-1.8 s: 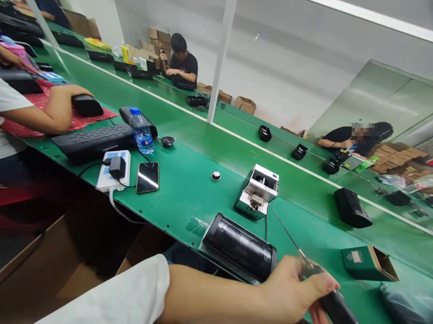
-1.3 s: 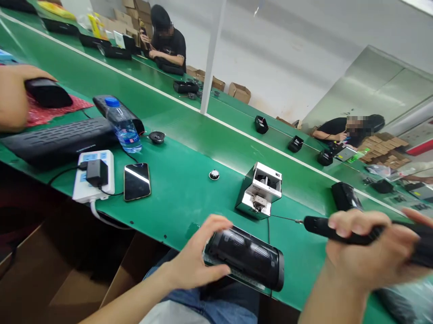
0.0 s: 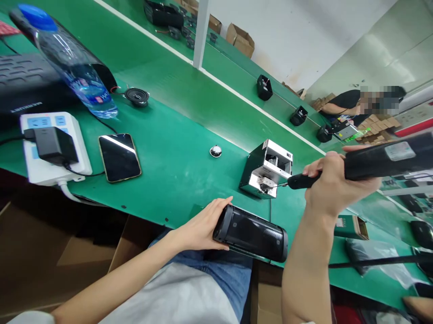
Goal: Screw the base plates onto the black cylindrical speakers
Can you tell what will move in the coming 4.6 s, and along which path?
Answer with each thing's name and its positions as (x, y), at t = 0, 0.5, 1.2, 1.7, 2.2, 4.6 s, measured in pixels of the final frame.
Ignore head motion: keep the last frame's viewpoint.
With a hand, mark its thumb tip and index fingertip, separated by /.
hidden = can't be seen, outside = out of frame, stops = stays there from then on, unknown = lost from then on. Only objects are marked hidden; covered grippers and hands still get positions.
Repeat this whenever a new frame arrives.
black electric screwdriver: (362, 166) (354, 208) (298, 188) (292, 187) (369, 207) hidden
left hand: (228, 253)/(234, 198) (231, 255)/(234, 199) (230, 258)/(235, 205) stops
right hand: (328, 154)/(344, 151) (349, 187)/(376, 183) (262, 176)/(285, 174) (252, 179)/(268, 180) (385, 187)/(426, 185) unknown

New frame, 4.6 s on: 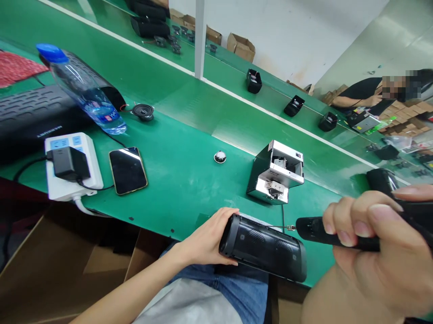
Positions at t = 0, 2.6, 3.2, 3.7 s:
black electric screwdriver: hidden (424, 252) (376, 243) (421, 217)

